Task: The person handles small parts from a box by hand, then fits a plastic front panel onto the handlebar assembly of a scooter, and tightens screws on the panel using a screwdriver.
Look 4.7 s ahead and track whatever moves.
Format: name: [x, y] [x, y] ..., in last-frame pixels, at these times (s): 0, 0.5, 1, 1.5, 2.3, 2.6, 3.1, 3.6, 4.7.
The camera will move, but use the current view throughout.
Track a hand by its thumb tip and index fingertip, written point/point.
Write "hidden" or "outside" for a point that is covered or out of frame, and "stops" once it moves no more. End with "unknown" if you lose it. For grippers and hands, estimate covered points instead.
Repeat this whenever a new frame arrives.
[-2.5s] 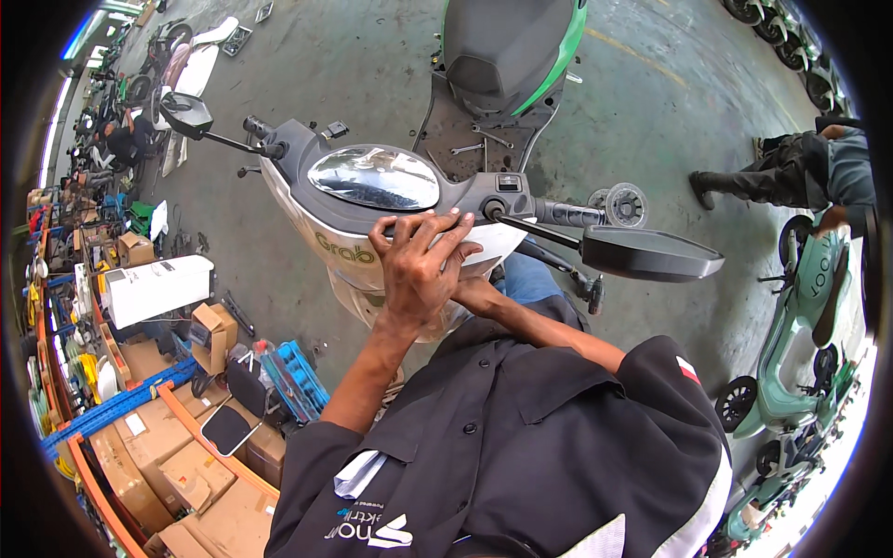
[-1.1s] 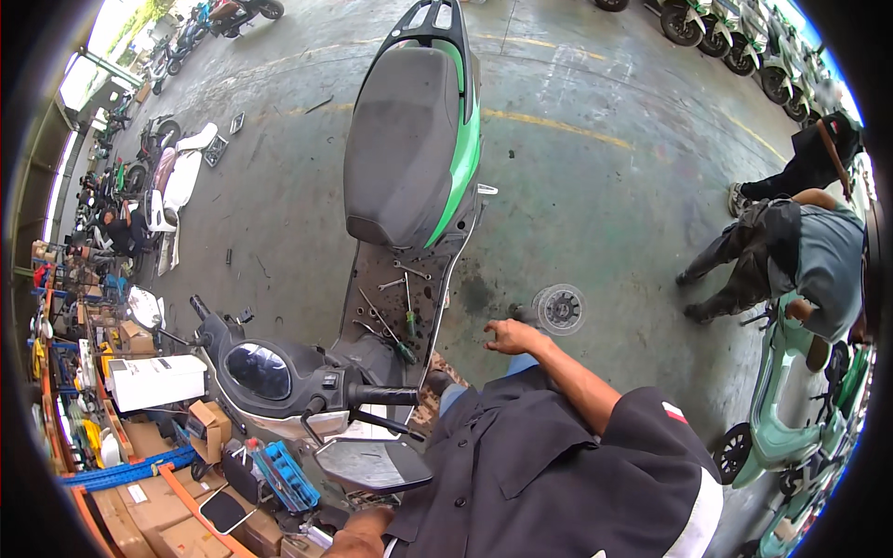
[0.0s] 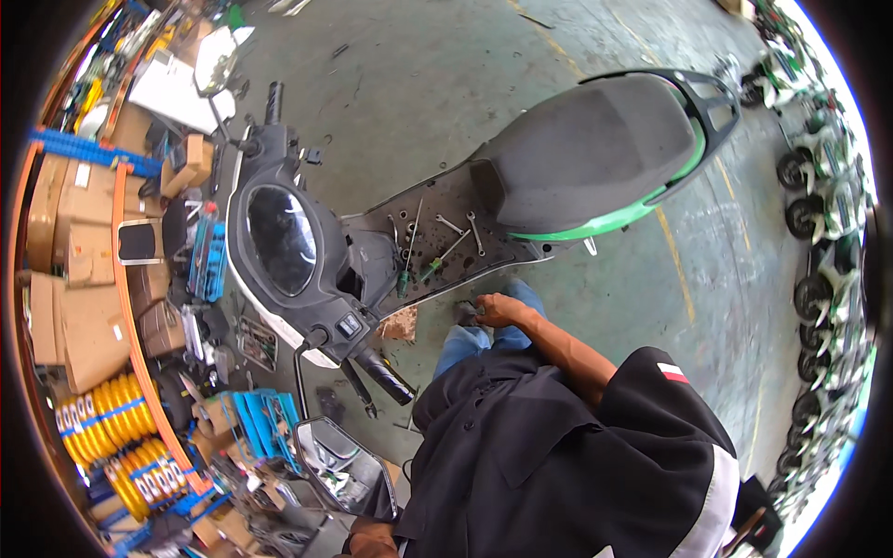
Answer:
long green-handled screwdriver: [412, 247] [412, 247] [414, 247] [471, 234] [490, 245] [491, 246] [493, 249] [491, 247] [501, 243]
left hand: outside [428, 371]/[414, 325] [407, 294]/[394, 287] [485, 287]/[472, 278] [415, 287]/[415, 283] [401, 295]/[395, 291] [411, 302]/[399, 300] [411, 300]/[403, 302] [406, 292]/[401, 291]
right hand: [475, 321]/[478, 307] [496, 281]/[493, 273] [521, 292]/[518, 288] [477, 283]/[476, 273] [512, 282]/[517, 283] [511, 283]/[515, 284] [514, 285]/[518, 286] [510, 283]/[515, 285] [521, 280]/[524, 280]

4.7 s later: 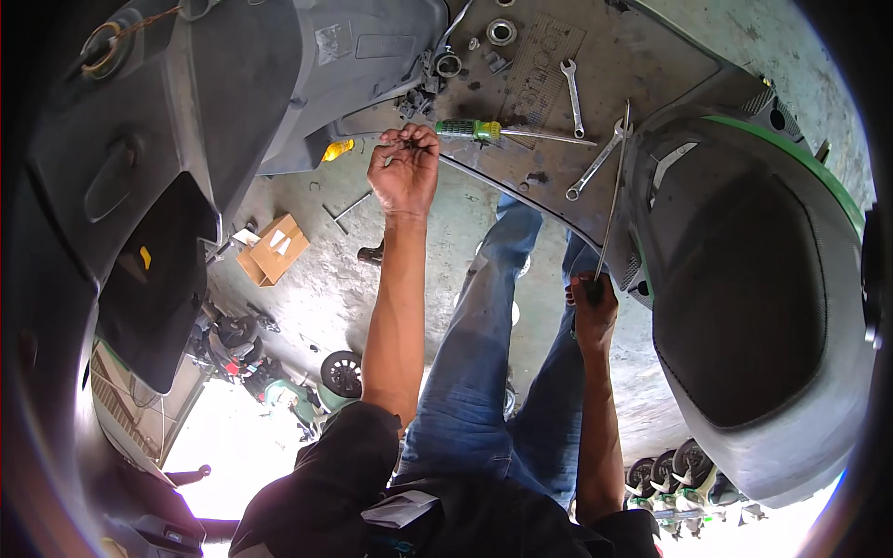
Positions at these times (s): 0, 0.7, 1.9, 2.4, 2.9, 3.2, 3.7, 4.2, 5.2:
long green-handled screwdriver: [613, 206] [623, 419] outside outside outside outside outside outside outside
left hand: [391, 145]/[386, 135] [341, 347]/[408, 309] [194, 545]/[209, 557] [184, 541]/outside [201, 534]/[212, 545] [190, 520]/[199, 530] outside [231, 548]/outside [192, 513]/[190, 526]
right hand: [575, 280]/[579, 279] [612, 499]/[630, 478] outside outside outside outside outside outside unknown

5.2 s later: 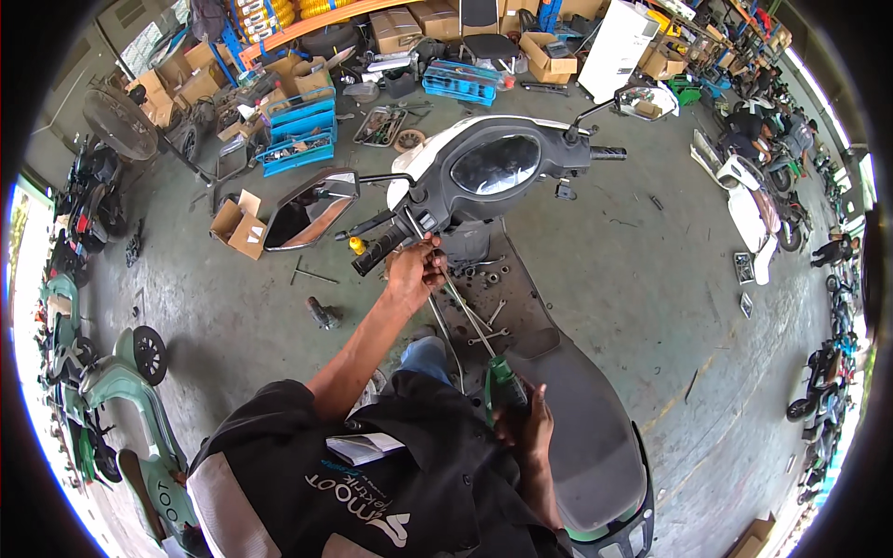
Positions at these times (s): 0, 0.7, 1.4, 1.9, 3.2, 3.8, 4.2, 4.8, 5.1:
long green-handled screwdriver: [465, 310] [472, 309] [467, 310] [469, 311] [539, 364] [540, 348] [548, 334] [609, 258] [620, 238]
left hand: [432, 243]/[432, 242] [432, 232]/[434, 234] [426, 223]/[433, 231] [423, 221]/[432, 230] [484, 228]/[485, 204] [494, 232]/[502, 201] [537, 228]/[549, 197] [554, 149]/[559, 118] [560, 150]/[573, 128]
right hand: [544, 390]/[533, 374] [519, 397]/[534, 373] [500, 391]/[520, 369] [509, 380]/[527, 364] [560, 445]/[568, 431] [565, 439]/[573, 423] [556, 424]/[563, 407] [615, 326]/[624, 315] [629, 298]/[638, 288]

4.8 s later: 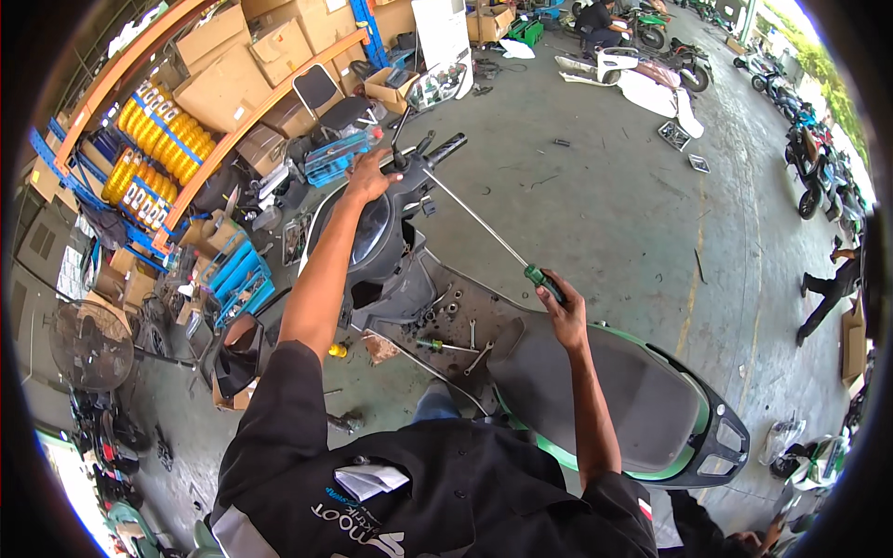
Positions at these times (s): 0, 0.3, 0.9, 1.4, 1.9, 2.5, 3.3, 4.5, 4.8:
long green-handled screwdriver: [495, 236] [496, 211] [495, 193] [494, 194] [496, 195] [505, 195] [498, 192] [514, 194] [508, 194]
left hand: [401, 180]/[390, 152] [408, 177]/[406, 151] [413, 167]/[405, 151] [411, 164]/[404, 150] [410, 164]/[404, 152] [411, 154]/[408, 152] [406, 153]/[393, 157] [427, 152]/[412, 159] [423, 151]/[410, 156]
right hand: [541, 287]/[546, 270] [540, 253]/[545, 238] [560, 214]/[578, 193] [563, 215]/[577, 198] [562, 216]/[577, 196] [572, 213]/[590, 195] [556, 209]/[578, 188] [566, 217]/[589, 196] [558, 213]/[562, 204]

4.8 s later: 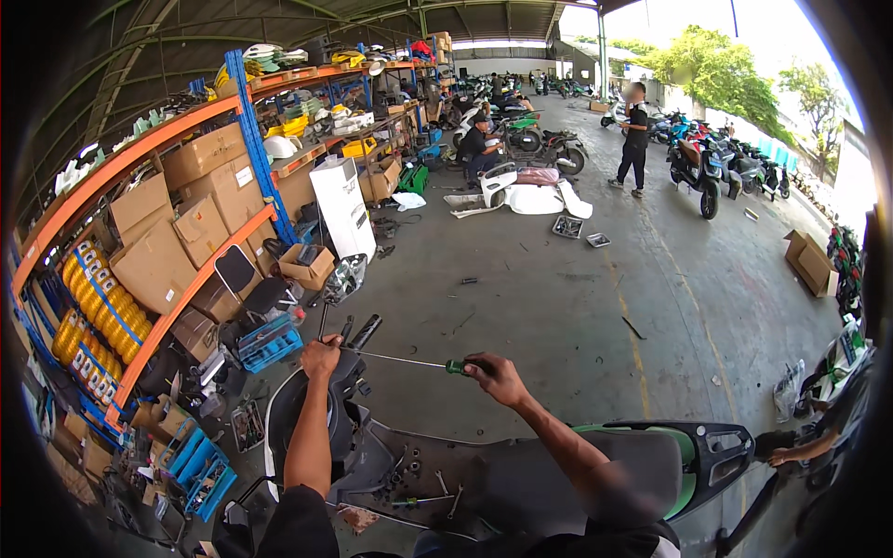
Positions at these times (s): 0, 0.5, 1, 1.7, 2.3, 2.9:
long green-handled screwdriver: [423, 363] [416, 361] [409, 361] [413, 355] [410, 353] [495, 430]
left hand: [341, 338]/[331, 344] [334, 342]/[330, 343] [334, 346]/[324, 344] [303, 371]/[295, 370] [300, 372]/[293, 373] [340, 444]/[337, 435]
right hand: [469, 364]/[471, 355] [458, 365]/[458, 357] [447, 374]/[447, 355] [457, 363]/[456, 350] [464, 363]/[459, 344] [512, 465]/[517, 461]

